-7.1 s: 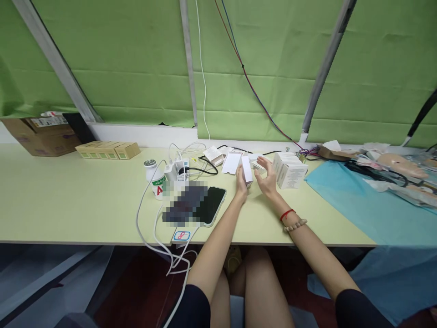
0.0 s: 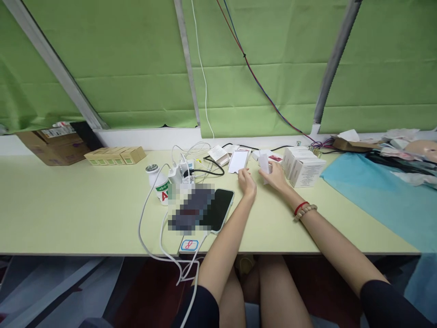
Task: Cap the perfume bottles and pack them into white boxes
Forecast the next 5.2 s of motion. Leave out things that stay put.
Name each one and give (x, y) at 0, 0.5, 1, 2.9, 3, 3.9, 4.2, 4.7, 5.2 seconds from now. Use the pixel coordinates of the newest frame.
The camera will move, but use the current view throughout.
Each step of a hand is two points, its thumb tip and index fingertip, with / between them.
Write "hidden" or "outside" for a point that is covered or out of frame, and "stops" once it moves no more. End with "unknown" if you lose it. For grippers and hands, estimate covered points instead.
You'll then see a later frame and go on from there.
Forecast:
white cardboard box insert: (264, 163) (263, 163) (280, 156) (267, 156) (264, 154) (265, 164) (274, 156) (285, 140) (269, 153)
white perfume box with red picture: (274, 161) (274, 161) (260, 166) (249, 172) (251, 172) (261, 170) (256, 173) (236, 170) (234, 170)
right hand: (259, 171)/(265, 162) (256, 174)/(262, 169) (266, 162)/(270, 160) (263, 162)/(277, 147) (267, 161)/(273, 147) (270, 153)/(269, 158) (295, 145)/(291, 146) (310, 146)/(311, 140) (287, 150)/(290, 147)

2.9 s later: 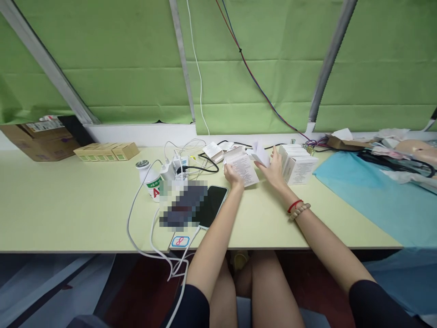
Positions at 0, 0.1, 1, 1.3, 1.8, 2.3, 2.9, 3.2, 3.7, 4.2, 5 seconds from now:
white cardboard box insert: (261, 154) (258, 152) (259, 162) (267, 153) (279, 138) (263, 151) (251, 157) (252, 158) (253, 161) (253, 157) (246, 164)
white perfume box with red picture: (242, 169) (244, 170) (253, 167) (248, 170) (228, 167) stops
left hand: (228, 164)/(233, 166) (227, 160)/(236, 165) (267, 169)/(254, 148) (254, 166)/(252, 147) (248, 169)/(249, 156) (255, 176)/(257, 168) (257, 167)/(241, 153) (261, 165)/(245, 154) (265, 170)/(247, 157) (258, 161)/(252, 158) (248, 154)/(245, 153)
right hand: (257, 160)/(272, 145) (261, 159)/(267, 145) (263, 151)/(263, 156) (288, 143)/(284, 144) (302, 144)/(305, 139) (281, 148)/(284, 145) (263, 155)/(264, 145) (257, 159)/(254, 149) (256, 161)/(253, 152) (261, 157)/(260, 150) (252, 162)/(250, 157)

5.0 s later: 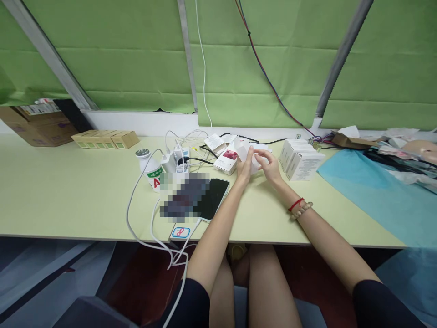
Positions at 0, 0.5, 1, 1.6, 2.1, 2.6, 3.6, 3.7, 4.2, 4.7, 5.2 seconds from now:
white cardboard box insert: (249, 157) (250, 157) (261, 149) (271, 145) (277, 150) (287, 148) (269, 146) (268, 147) (274, 146) (268, 144) (262, 142)
white perfume box with red picture: (229, 159) (229, 159) (229, 159) (237, 155) (245, 150) (258, 153) (254, 160) (253, 160) (255, 160) (261, 162) (258, 166)
right hand: (256, 155)/(253, 151) (248, 162)/(251, 148) (250, 160)/(267, 144) (259, 152)/(276, 145) (277, 148)/(276, 146) (285, 146)/(294, 134) (263, 149)/(287, 134) (261, 150)/(287, 133) (260, 151)/(297, 129) unknown

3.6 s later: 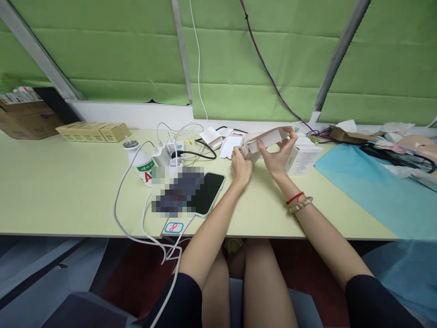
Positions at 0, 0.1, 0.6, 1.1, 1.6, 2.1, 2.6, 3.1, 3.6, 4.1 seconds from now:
white cardboard box insert: (266, 139) (265, 140) (270, 140) (265, 138) (259, 135) (258, 142) (253, 145) hidden hidden hidden
white perfume box with red picture: (249, 153) (249, 154) (251, 152) (258, 154) (253, 158) (257, 167) (254, 163) (254, 162) (254, 161) (240, 163)
left hand: (245, 163)/(244, 151) (244, 163)/(243, 152) (255, 154)/(254, 143) (257, 157)/(260, 146) (251, 144)/(245, 135) (249, 143)/(248, 130) (242, 147)/(239, 135) (245, 148)/(240, 136) (245, 150)/(243, 149) (224, 146)/(234, 152)
right hand: (259, 142)/(285, 126) (257, 143)/(285, 126) (256, 144)/(295, 122) unknown

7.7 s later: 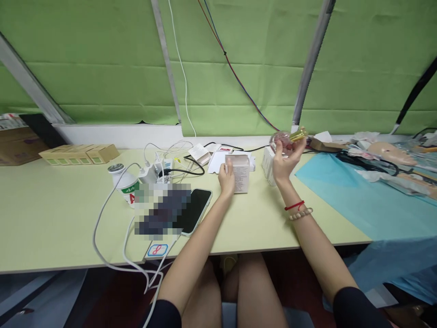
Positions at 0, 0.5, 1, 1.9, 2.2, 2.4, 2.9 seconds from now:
white perfume box with red picture: (238, 174) (244, 178) (247, 181) stops
pink perfume bottle with gold cap: (286, 142) (245, 160) (247, 161) (246, 164) (246, 165) (247, 166) hidden
left hand: (228, 158)/(232, 169) (234, 161)/(240, 165) (239, 165)/(246, 168) unknown
right hand: (279, 143)/(304, 129) (245, 165)/(253, 151) (245, 164)/(253, 147) (244, 164)/(257, 146) (243, 164)/(253, 149) (241, 165)/(245, 157) (242, 164)/(245, 173)

